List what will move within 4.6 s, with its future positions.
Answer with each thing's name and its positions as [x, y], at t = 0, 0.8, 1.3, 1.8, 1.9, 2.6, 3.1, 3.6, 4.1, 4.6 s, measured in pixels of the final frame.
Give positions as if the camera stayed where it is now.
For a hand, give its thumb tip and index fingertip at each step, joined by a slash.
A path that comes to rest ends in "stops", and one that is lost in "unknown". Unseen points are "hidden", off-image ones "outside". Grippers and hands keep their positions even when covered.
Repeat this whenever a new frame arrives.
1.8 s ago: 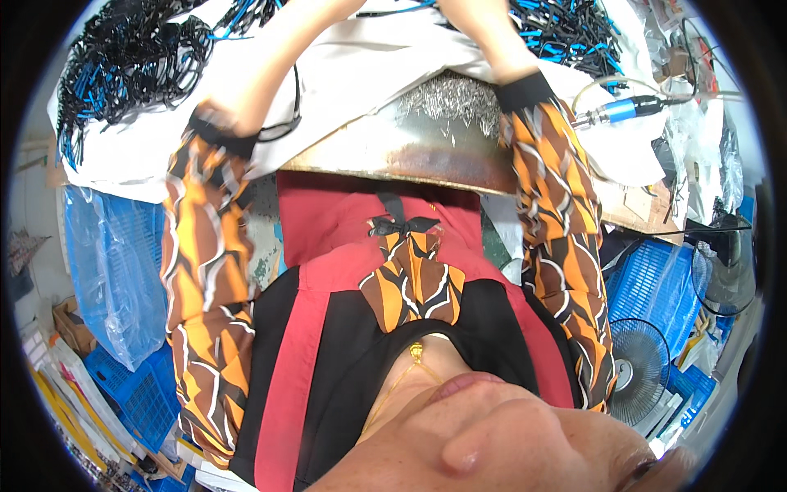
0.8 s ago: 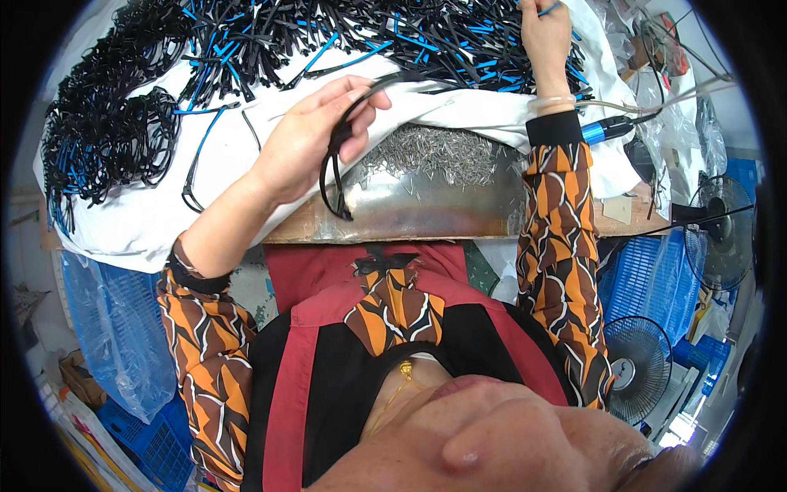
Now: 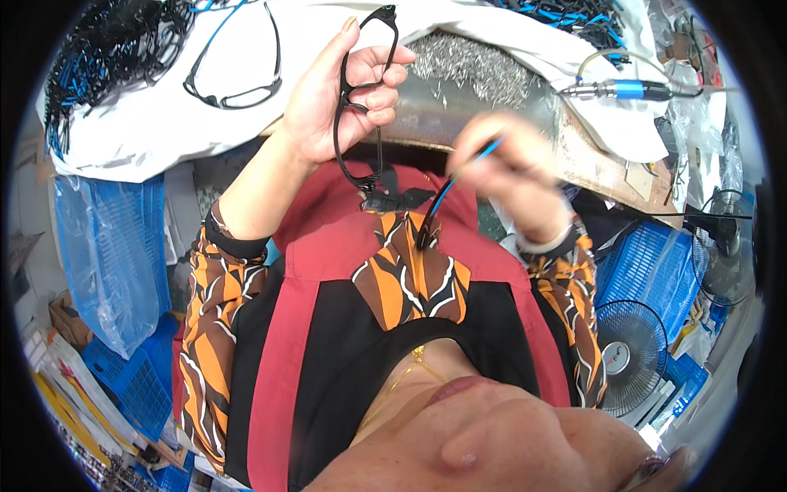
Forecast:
black eyeglass front frame: [347, 96] [396, 176] [402, 180] [365, 131] [365, 122] [392, 150] [396, 159] [319, 104] [366, 152] [405, 185]
black and blue temple arm: [453, 182] [500, 107] [490, 93] [485, 111] [483, 115] [474, 146] [467, 170] [379, 180] [282, 196] [280, 156]
black and blue temple arm: hidden [461, 95] [473, 93] [518, 114] [497, 112] [503, 93] [460, 93] [447, 94] [432, 95] [416, 98]
blue and black electric screwdriver: [628, 90] [628, 90] [628, 90] [628, 90] [628, 90] [628, 90] [628, 90] [628, 90] [605, 88] [587, 80]
left hand: [350, 22]/[412, 55] [411, 123]/[450, 156] [413, 127]/[449, 162] [328, 62]/[355, 50] [375, 105]/[364, 88] [425, 171]/[390, 145] [423, 177]/[386, 164] [253, 91]/[285, 48] [364, 69]/[407, 88] [432, 136]/[450, 163]
right hand: [448, 175]/[450, 159] [457, 115]/[462, 112] [455, 84]/[460, 81] [533, 88]/[511, 85] [495, 84]/[486, 88] [457, 86]/[470, 79] [448, 77]/[461, 75] [632, 93]/[658, 106] [586, 65]/[589, 57] [569, 41]/[569, 41]

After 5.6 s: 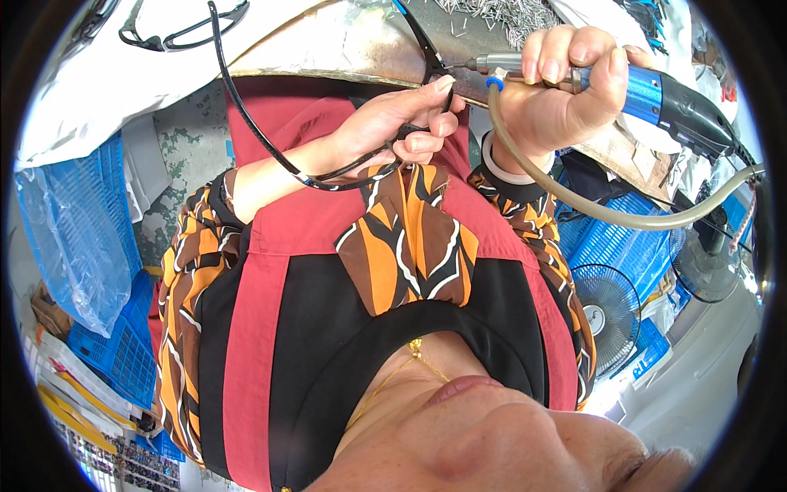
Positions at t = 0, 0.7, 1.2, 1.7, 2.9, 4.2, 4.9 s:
black eyeglass front frame: [401, 132] [406, 137] [395, 131] [380, 31] [376, 82] hidden hidden
black and blue temple arm: [237, 101] [234, 110] [233, 111] [432, 169] [443, 207] hidden hidden
black and blue temple arm: [413, 25] [414, 27] [410, 29] [511, 111] [475, 123] hidden hidden
blue and black electric screwdriver: [639, 93] [642, 98] [598, 71] [598, 37] [587, 25] [661, 77] [661, 77]
left hand: [439, 77]/[459, 115] [448, 79]/[469, 123] [431, 72]/[453, 112] [366, 19]/[380, 1] [400, 98]/[399, 95] outside unknown
right hand: [624, 64]/[636, 49] [625, 64]/[640, 50] [549, 30]/[574, 10] outside outside outside unknown

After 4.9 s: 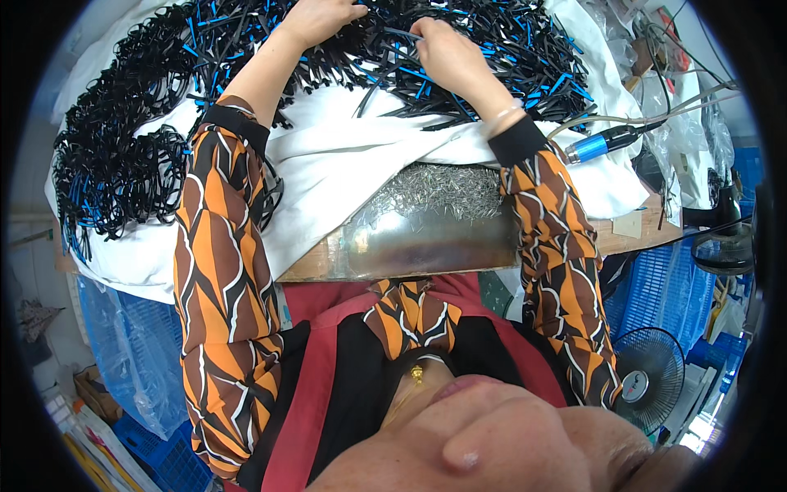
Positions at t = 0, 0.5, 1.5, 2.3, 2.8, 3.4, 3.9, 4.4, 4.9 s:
blue and black electric screwdriver: [590, 148] [590, 148] [590, 148] [590, 148] [590, 148] [590, 148] [590, 148] [590, 148] [561, 178]
black eyeglass front frame: hidden hidden [376, 282] [294, 251] [383, 292] [382, 290] [385, 289] [327, 239] [366, 303]
black and blue temple arm: hidden hidden [470, 199] [430, 261] [408, 294] [397, 283] [399, 272] [328, 310] [249, 349]
black and blue temple arm: hidden hidden [455, 195] [489, 230] [452, 211] [422, 211] [421, 215] [453, 218] [362, 228]
left hand: outside outside [374, 271]/[371, 264] [258, 222]/[267, 208] [381, 246]/[422, 276] [380, 250]/[423, 271] [377, 243]/[428, 263] [278, 195]/[288, 178] [374, 254]/[396, 256]
right hand: [414, 41]/[415, 28] [427, 2]/[413, 2] [422, 208]/[427, 201] [473, 186]/[466, 185] [432, 195]/[429, 194] [408, 214]/[415, 200] [409, 212]/[421, 198] [587, 154]/[630, 148] [545, 152]/[543, 144]

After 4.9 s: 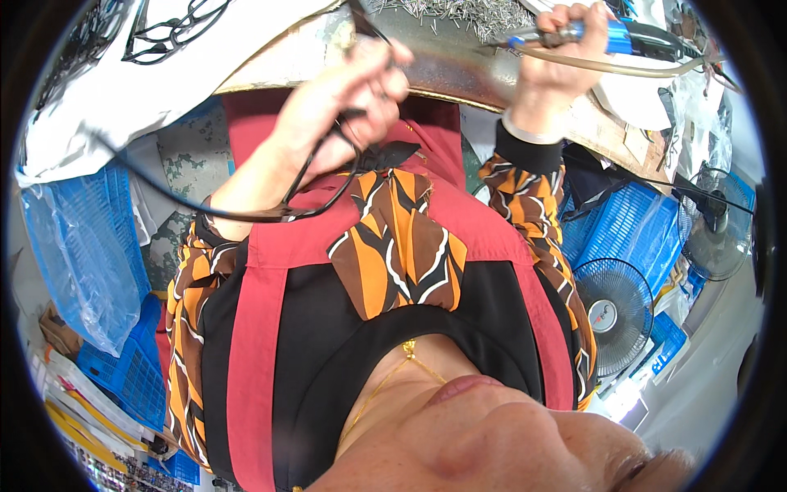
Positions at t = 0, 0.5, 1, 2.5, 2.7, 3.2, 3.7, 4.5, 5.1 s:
blue and black electric screwdriver: [616, 38] [607, 33] [593, 56] [585, 10] [588, 10] [578, 5] [534, 5] [643, 40] [643, 40]
black eyeglass front frame: [344, 119] [382, 142] [388, 130] [346, 96] [345, 98] [343, 101] [336, 102] outside hidden
black and blue temple arm: [166, 191] [235, 103] [235, 102] [422, 219] [420, 220] [421, 222] [415, 214] hidden hidden
black and blue temple arm: [359, 12] [407, 31] [394, 30] [462, 104] [461, 107] [460, 107] [450, 117] hidden hidden
left hand: [370, 46]/[398, 60] [421, 93]/[440, 120] [416, 77]/[440, 107] [375, 109]/[377, 100] [374, 112]/[375, 103] [377, 121]/[374, 111] [360, 99]/[358, 98] [227, 27]/outside unknown
right hand: [601, 8]/[596, 4] outside [587, 15]/[570, 6] outside outside outside outside outside outside

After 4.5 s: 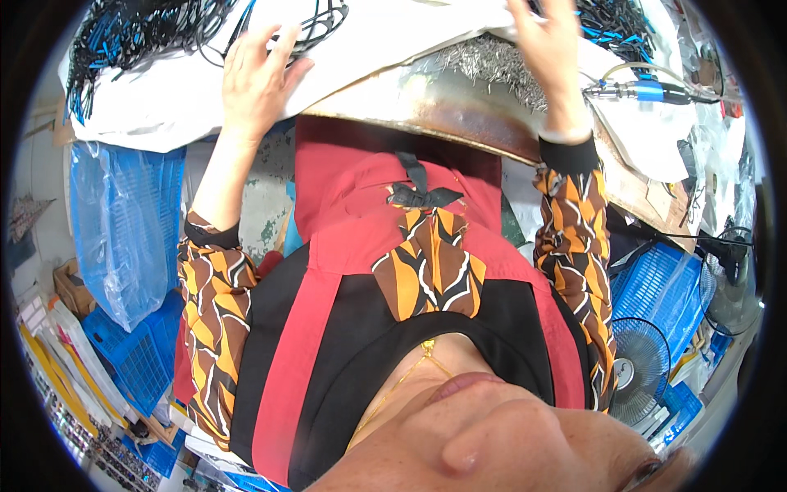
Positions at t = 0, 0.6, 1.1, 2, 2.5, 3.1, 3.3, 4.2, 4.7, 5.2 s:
black eyeglass front frame: hidden hidden hidden [411, 53] [431, 144] [447, 169] [448, 170] [425, 126] [427, 128] [360, 68]
black and blue temple arm: hidden hidden hidden [622, 72] [559, 82] [559, 102] [548, 86] [452, 95] [468, 118] [359, 148]
black and blue temple arm: hidden hidden hidden [636, 55] [534, 76] [549, 84] [525, 81] [537, 82] [494, 82] [486, 86]
right hand: outside outside outside [618, 40]/[615, 19] [507, 51]/[499, 50] [500, 73]/[505, 76] [494, 76]/[503, 75] [514, 62]/[525, 60] [503, 54]/[507, 44] [665, 92]/[673, 92]

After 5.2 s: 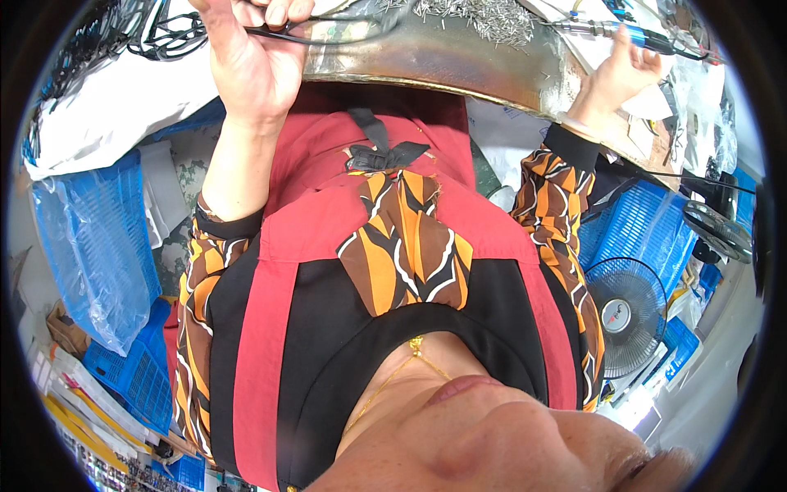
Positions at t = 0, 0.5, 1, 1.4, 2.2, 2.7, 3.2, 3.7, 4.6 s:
blue and black electric screwdriver: [632, 36] [625, 24] [584, 5] [576, 43] [533, 40] [577, 10] outside outside outside
black eyeglass front frame: [280, 30] [330, 105] [381, 149] [386, 141] [385, 146] [353, 64] [344, 99] [345, 97] [352, 98]
black and blue temple arm: [292, 110] [174, 193] [240, 132] [236, 121] [232, 135] [381, 112] [420, 212] [422, 214] [429, 205]
black and blue temple arm: [426, 31] [415, 36] [401, 42] [388, 44] [380, 53] [487, 168] [461, 101] stops
left hand: outside [347, 21]/[378, 33] [418, 96]/[432, 125] [414, 84]/[440, 114] [408, 88]/[432, 122] [312, 21]/[333, 3] [373, 106]/[372, 94] [378, 110]/[374, 100] [380, 115]/[374, 102]
right hand: [625, 21]/[634, 21] outside outside [560, 1]/outside [498, 3]/outside outside outside outside outside

